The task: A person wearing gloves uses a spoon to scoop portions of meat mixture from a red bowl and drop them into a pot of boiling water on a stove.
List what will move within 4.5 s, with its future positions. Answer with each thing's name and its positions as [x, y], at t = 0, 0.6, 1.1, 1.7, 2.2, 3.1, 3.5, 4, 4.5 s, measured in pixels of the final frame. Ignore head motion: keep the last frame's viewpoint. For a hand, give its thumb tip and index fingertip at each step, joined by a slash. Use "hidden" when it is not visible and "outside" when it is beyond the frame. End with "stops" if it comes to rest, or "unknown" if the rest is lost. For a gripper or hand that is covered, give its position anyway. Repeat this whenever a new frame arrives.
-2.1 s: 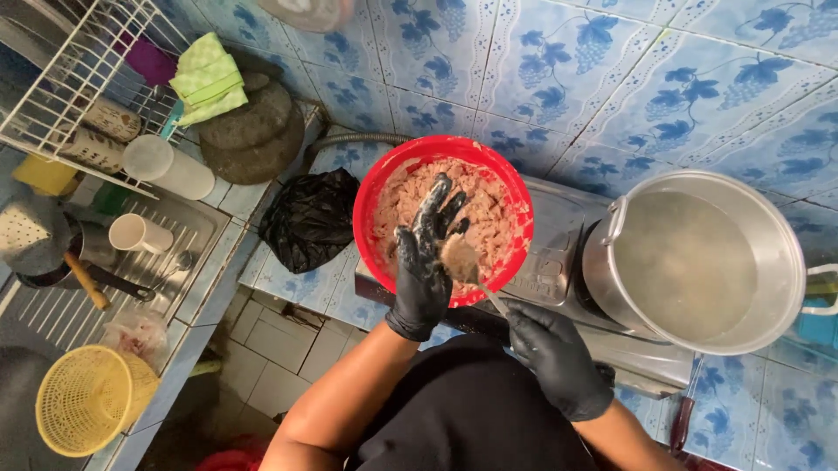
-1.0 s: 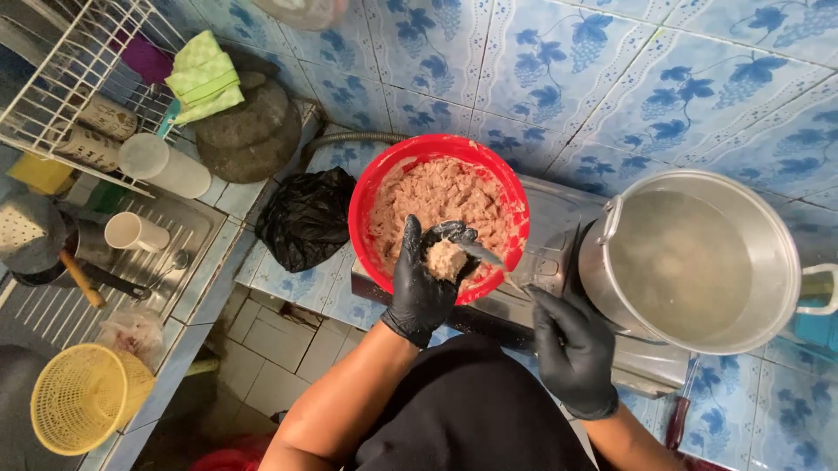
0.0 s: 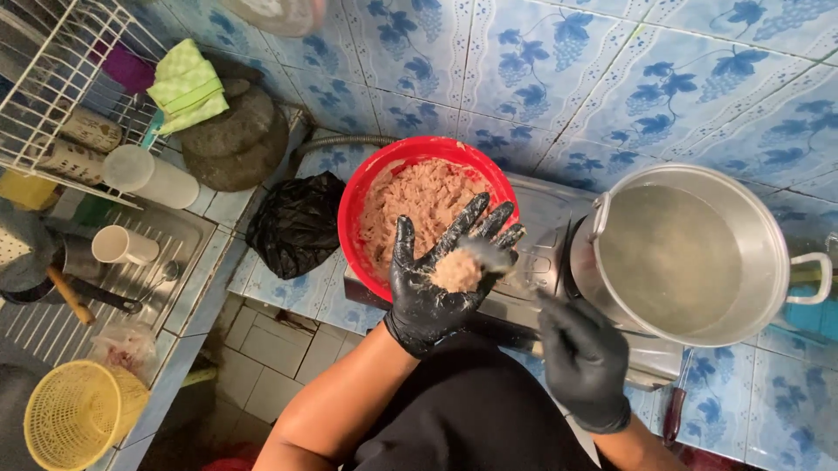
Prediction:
metal spoon: [511, 272] [500, 306] [523, 289] [535, 283] [561, 289] [553, 320] [586, 321] [605, 329] [602, 314]
pink meatball: [456, 271] [468, 282] [481, 281] [493, 267] [528, 278] [535, 286] [544, 298] [546, 289] [552, 291]
left hand: [399, 231]/[473, 214] [424, 222]/[492, 207] [476, 235]/[516, 265] [448, 218]/[512, 218] [509, 242]/[553, 259] [509, 226]/[590, 242] [550, 255]/[597, 306] [539, 246]/[575, 278] [515, 231]/[592, 251]
right hand: [545, 317]/[537, 299] [530, 329]/[523, 340] [564, 328]/[558, 313] [563, 333]/[559, 305] [594, 338]/[593, 315] [573, 372]/[576, 341] [620, 380]/[617, 351] [625, 397]/[633, 375] [622, 381]/[623, 354]

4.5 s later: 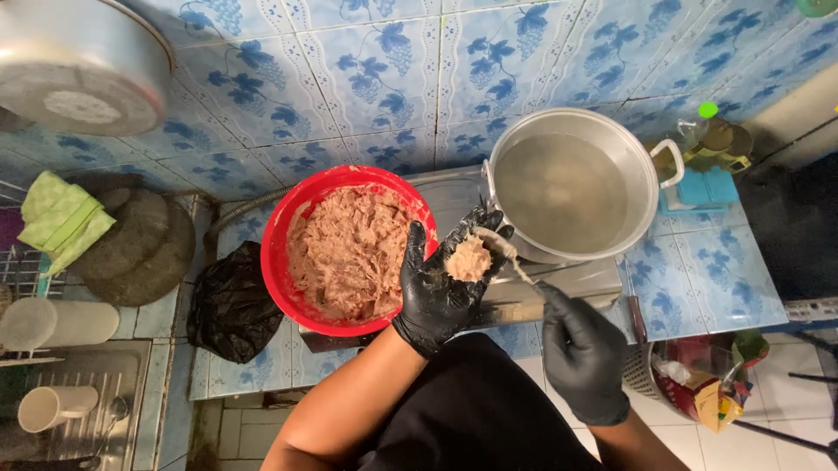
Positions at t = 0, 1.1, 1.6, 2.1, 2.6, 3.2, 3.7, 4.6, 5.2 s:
metal spoon: [515, 262] [534, 254] [515, 262] [530, 247] [555, 253] [550, 273] [522, 277] [510, 295] [582, 204]
pink meatball: [467, 260] [500, 232] [477, 252] [466, 276] [463, 265] [471, 264] [483, 266] [478, 274] [559, 186]
left hand: [415, 223]/[485, 212] [430, 238]/[458, 234] [435, 237]/[481, 226] [461, 240]/[481, 248] [441, 232]/[490, 219] [433, 229]/[495, 214] [434, 230]/[503, 216] [434, 235]/[505, 226] [419, 242]/[459, 247]
right hand: [553, 310]/[543, 286] [575, 296]/[584, 314] [557, 299]/[539, 275] [579, 285]/[567, 263] [604, 297]/[592, 279] [578, 308]/[564, 311] [551, 321]/[542, 291] [544, 332]/[530, 302] [603, 202]/[598, 201]

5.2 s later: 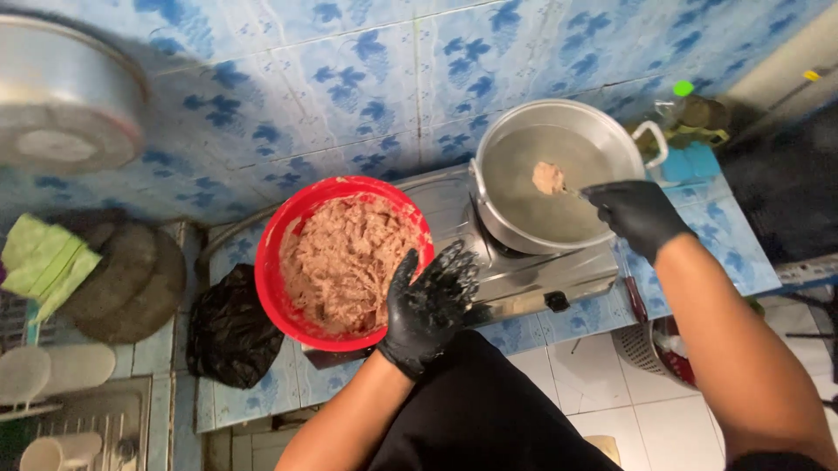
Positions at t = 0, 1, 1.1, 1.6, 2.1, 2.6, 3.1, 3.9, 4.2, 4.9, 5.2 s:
metal spoon: [571, 192] [567, 167] [566, 167] [585, 143] [468, 239] [425, 258] [418, 255] [380, 264] [375, 271] [370, 266] [370, 262]
left hand: [414, 247]/[455, 248] [409, 257]/[445, 257] [410, 255]/[444, 256] [408, 258]/[445, 256] [396, 264]/[428, 266] [372, 272]/[368, 258] [402, 294]/[394, 269] [220, 311]/[271, 263] [219, 315]/[271, 264] [229, 340]/[294, 292] [228, 319]/[299, 277]
right hand: [591, 189]/[586, 188] [578, 173]/[575, 172] [578, 174]/[576, 173] [601, 163]/[596, 156] [499, 257]/[487, 260] [448, 272]/[440, 263] [440, 271]/[432, 258] [390, 278]/[395, 273] [389, 285]/[399, 292] [388, 274]/[391, 275] [384, 266]/[389, 269]

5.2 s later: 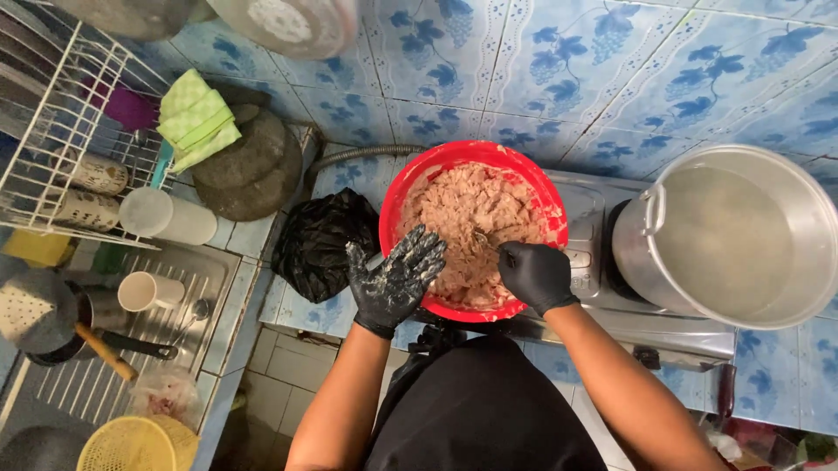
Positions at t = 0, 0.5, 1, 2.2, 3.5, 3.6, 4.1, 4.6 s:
metal spoon: [488, 243] [487, 244] [482, 253] [489, 249] [490, 238] [488, 239] [480, 251] [494, 225]
pink meatball: hidden hidden hidden [448, 247] [427, 229] [427, 229] [425, 225] [432, 227]
left hand: [347, 245]/[423, 231] [355, 236]/[424, 221] [350, 235]/[416, 216] [436, 211]/[461, 222] [384, 206]/[427, 197] [383, 206]/[426, 198] [397, 205]/[440, 197] [393, 197]/[432, 195]
right hand: [503, 254]/[504, 258] [501, 254]/[505, 262] [497, 253]/[493, 264] [513, 247]/[513, 246] [500, 251]/[495, 244] [497, 251]/[492, 247] [492, 256]/[485, 249] [516, 241]/[511, 233]

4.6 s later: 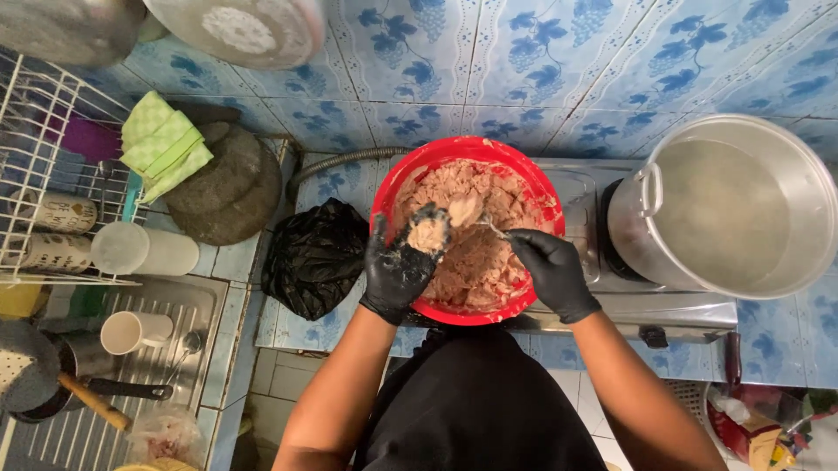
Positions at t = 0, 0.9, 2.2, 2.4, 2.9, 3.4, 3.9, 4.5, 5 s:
metal spoon: [490, 225] [483, 245] [494, 228] [503, 232] [478, 254] [498, 238] [475, 242] [488, 227] [459, 256]
pink meatball: [427, 234] [444, 244] [427, 234] [426, 233] [426, 232] [421, 231] [435, 240] stops
left hand: [382, 208]/[423, 201] [418, 210]/[450, 216] [396, 211]/[429, 205] [382, 213]/[426, 200] [375, 218]/[425, 201] [367, 218]/[416, 198] [391, 212]/[432, 203] [397, 212]/[434, 205] [397, 216]/[433, 210]
right hand: [515, 239]/[508, 231] [505, 242]/[507, 246] [514, 264]/[506, 241] [517, 256]/[513, 247] [488, 266]/[487, 263] [527, 253]/[519, 245] [500, 247]/[494, 242] [505, 246]/[499, 231] [481, 286]/[468, 262]

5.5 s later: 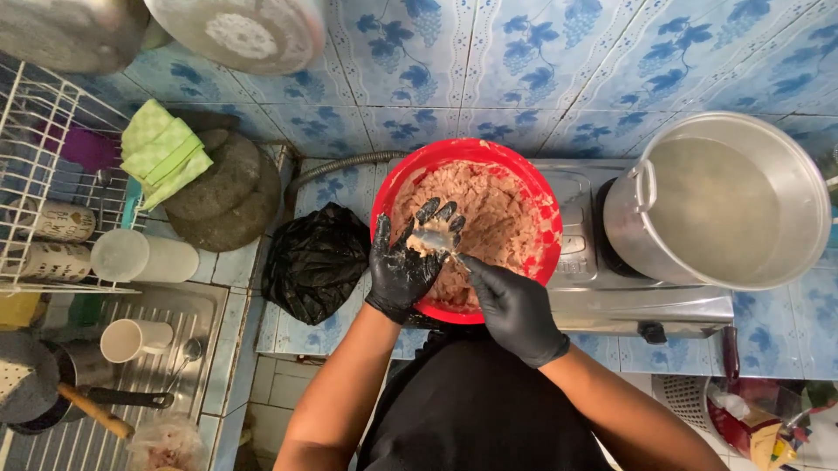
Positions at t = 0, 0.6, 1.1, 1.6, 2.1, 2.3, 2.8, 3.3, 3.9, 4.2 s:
metal spoon: [453, 254] [448, 258] [462, 255] [476, 250] [479, 254] [473, 263] [472, 258] [484, 258] [495, 259] [493, 249]
pink meatball: [428, 239] [424, 251] [431, 245] [446, 232] [440, 244] [439, 235] [437, 241] [444, 234] [442, 246] [444, 243]
left hand: [402, 218]/[435, 213] [404, 217]/[435, 215] [417, 215]/[447, 214] [435, 203]/[459, 207] [434, 213]/[454, 214] [423, 213]/[444, 214] [438, 203]/[475, 197] [449, 220]/[471, 200] [447, 215]/[453, 214] [411, 213]/[463, 191]
right hand: [475, 279]/[462, 259] [473, 286]/[456, 266] [483, 282]/[467, 263] [499, 272]/[484, 256] [507, 281]/[493, 263] [502, 284]/[488, 268] [499, 289]/[484, 271] [509, 274]/[499, 262] [519, 277]/[512, 263] [519, 277]/[506, 262]

